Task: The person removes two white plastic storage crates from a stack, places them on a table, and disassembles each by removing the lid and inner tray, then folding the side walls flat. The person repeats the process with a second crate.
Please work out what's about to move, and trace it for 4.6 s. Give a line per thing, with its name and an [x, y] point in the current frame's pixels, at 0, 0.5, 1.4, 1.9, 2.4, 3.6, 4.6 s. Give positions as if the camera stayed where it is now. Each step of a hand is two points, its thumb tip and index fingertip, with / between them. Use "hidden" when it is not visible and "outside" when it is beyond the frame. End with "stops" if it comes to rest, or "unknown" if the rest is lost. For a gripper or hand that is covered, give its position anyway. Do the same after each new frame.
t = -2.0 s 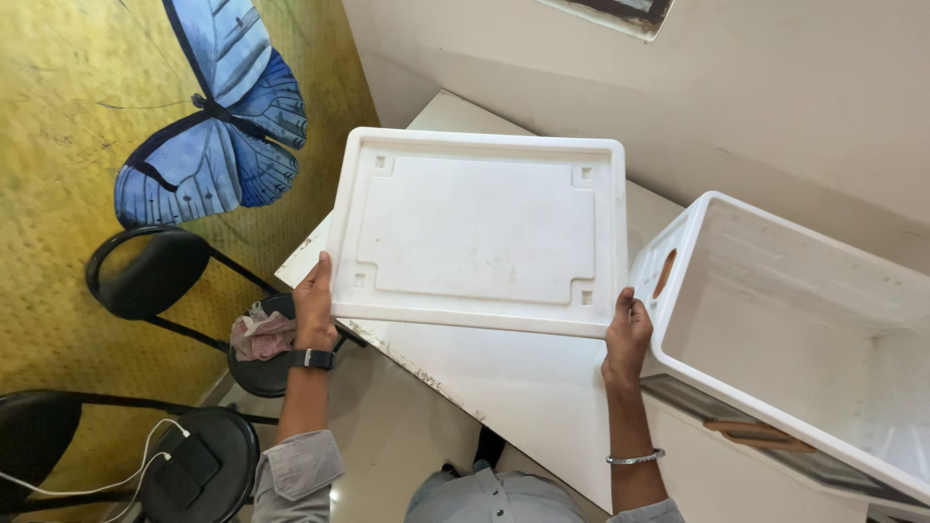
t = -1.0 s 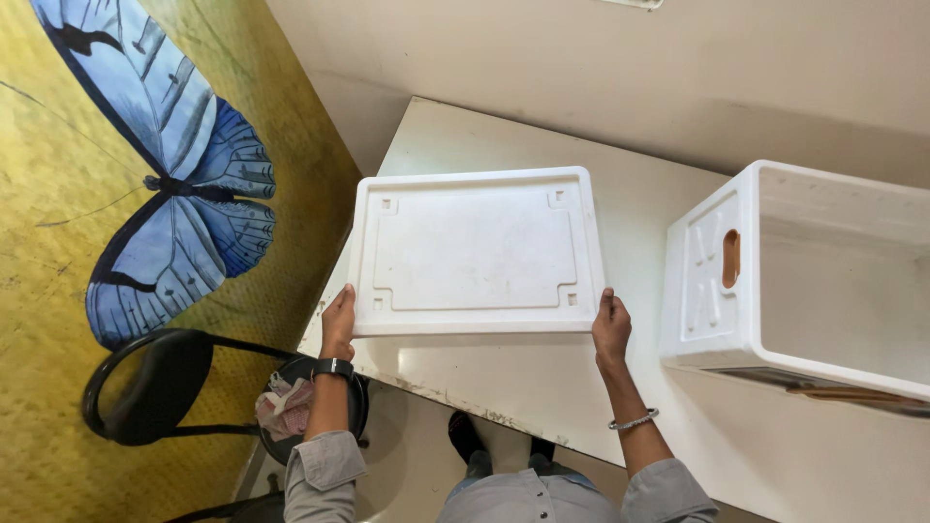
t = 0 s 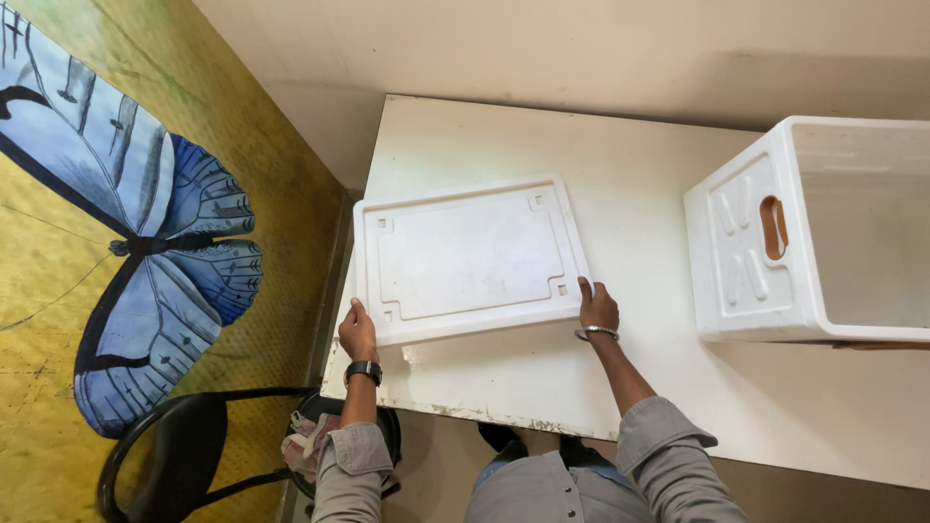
left hand: [355, 298]/[358, 306] [360, 308]/[360, 310] [436, 273]/[443, 249] [625, 293]/[626, 258] [804, 324]/[784, 285] [843, 197]/[810, 186] [819, 202]/[793, 202]
right hand: [580, 277]/[589, 293] [577, 276]/[590, 282] [678, 279]/[657, 254] [881, 333]/[824, 293] outside outside outside

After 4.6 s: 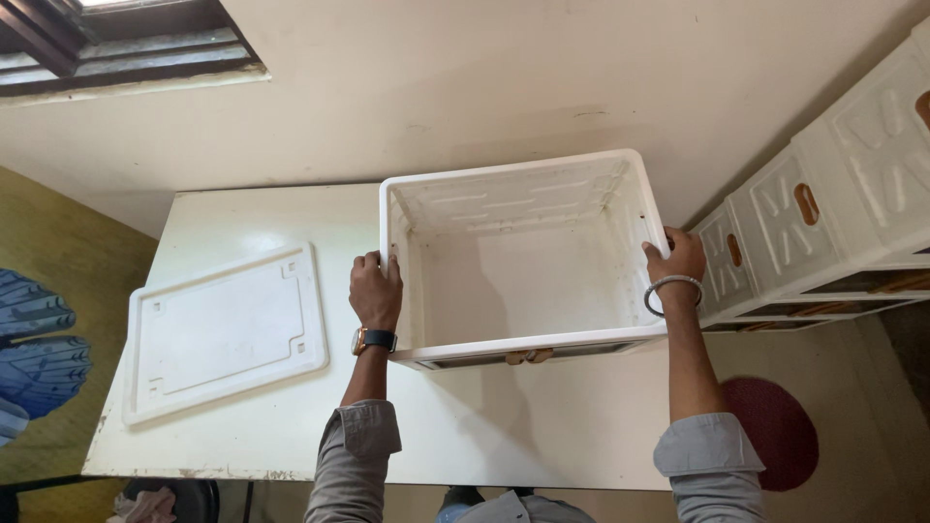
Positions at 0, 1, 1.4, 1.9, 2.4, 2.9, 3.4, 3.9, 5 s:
left hand: [393, 257]/[381, 258] [390, 253]/[377, 252] [391, 251]/[378, 251] [394, 251]/[379, 251] [394, 274]/[376, 263] [391, 323]/[374, 309] [396, 347]/[375, 341] [389, 344]/[372, 345] [391, 343]/[379, 348]
right hand: [644, 246]/[661, 231] [649, 244]/[659, 237] [651, 242]/[661, 237] [657, 236]/[666, 227] [655, 243]/[665, 231] [659, 276]/[673, 254] [672, 320]/[682, 324] [671, 317]/[691, 316] [679, 317]/[698, 314]

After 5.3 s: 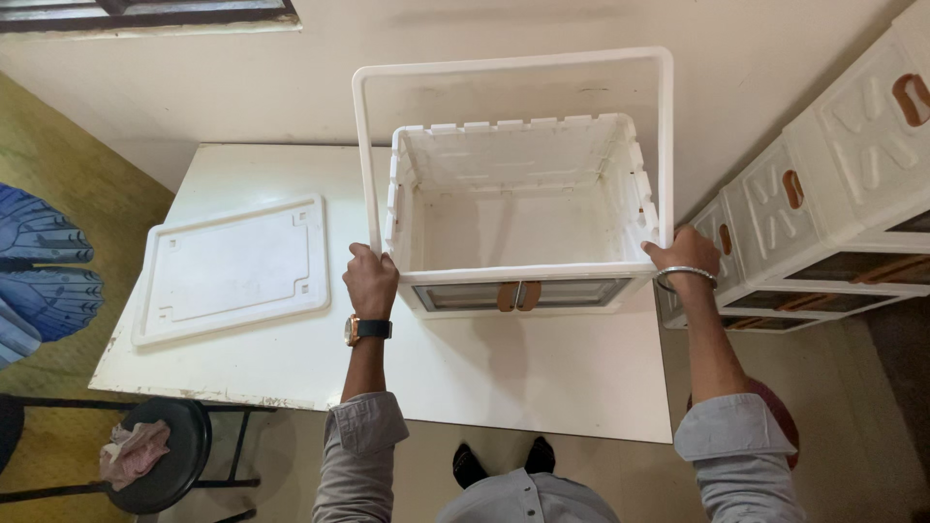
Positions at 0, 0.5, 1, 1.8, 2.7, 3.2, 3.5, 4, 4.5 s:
white rectangular rim frame: [517, 167] [510, 185] [471, 188] [294, 250] [160, 281] [172, 261] [182, 257] [204, 247] [222, 254]
left hand: [385, 254]/[369, 254] [372, 267]/[364, 270] [316, 293]/[323, 296] [132, 366]/[166, 368] [7, 408]/[44, 401] [46, 380]/[76, 381] [66, 362]/[85, 370] [98, 324]/[100, 329] [117, 317]/[113, 320]
right hand: [645, 249]/[671, 247] [644, 235]/[665, 238] [627, 226]/[636, 227] [457, 245]/[456, 251] [299, 268]/[310, 268] [291, 234]/[306, 234] [292, 231]/[307, 230] [304, 241]/[317, 239] [320, 267]/[330, 256]

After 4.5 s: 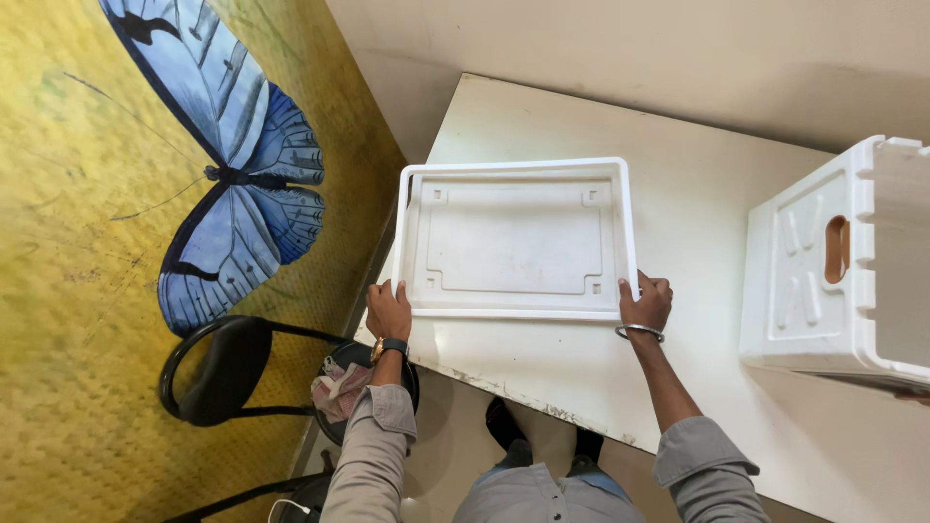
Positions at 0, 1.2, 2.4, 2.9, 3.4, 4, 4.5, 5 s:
white rectangular rim frame: [516, 240] [517, 243] [510, 261] stops
left hand: [403, 284]/[392, 284] [414, 284]/[402, 279] [493, 257]/[495, 234] [584, 310]/[593, 272] unknown
right hand: [622, 283]/[634, 271] [614, 290]/[633, 273] [715, 294]/[713, 271] [876, 345]/[811, 298] [891, 384]/[829, 334] [892, 459]/[872, 403] outside outside

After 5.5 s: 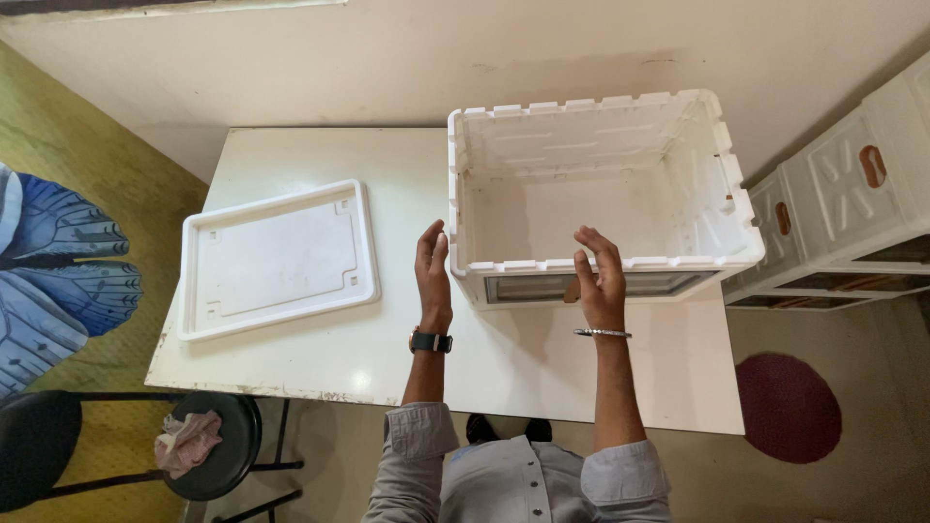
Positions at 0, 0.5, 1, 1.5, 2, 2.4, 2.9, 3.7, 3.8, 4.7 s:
left hand: [441, 237]/[440, 222] [454, 242]/[443, 227] [458, 244]/[445, 227] [490, 237]/[484, 230] [487, 236]/[483, 251] [488, 234]/[482, 251] [479, 228]/[477, 225] [451, 235]/[442, 215] [450, 231]/[440, 210] [447, 226]/[439, 209]
right hand: [576, 253]/[577, 234] [528, 266]/[535, 252] [525, 266]/[535, 246] [539, 272]/[544, 244] [681, 246]/[693, 235] [710, 248]/[726, 238] [622, 248]/[640, 228] [571, 228]/[596, 192] [569, 224]/[592, 190] [555, 224]/[574, 198]

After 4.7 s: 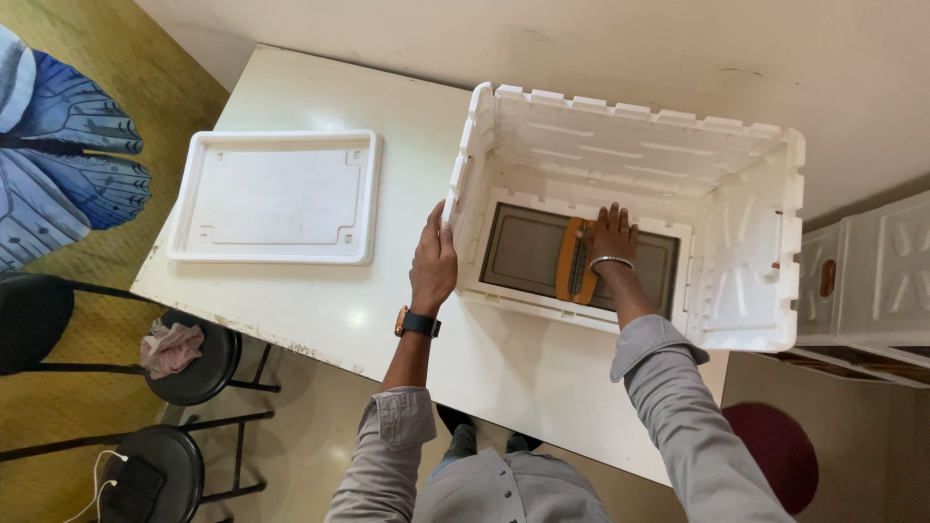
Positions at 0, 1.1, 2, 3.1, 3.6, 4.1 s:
white folding storage crate: [618, 221] [619, 219] [614, 229] [607, 240] stops
left hand: [445, 225]/[441, 201] [472, 195]/[452, 169] [468, 194]/[455, 170] [467, 181]/[458, 174] stops
right hand: [576, 231]/[605, 205] [669, 156]/[720, 101] [678, 180]/[699, 149] [653, 281]/[652, 261] [633, 290]/[625, 261] [600, 282]/[593, 258]

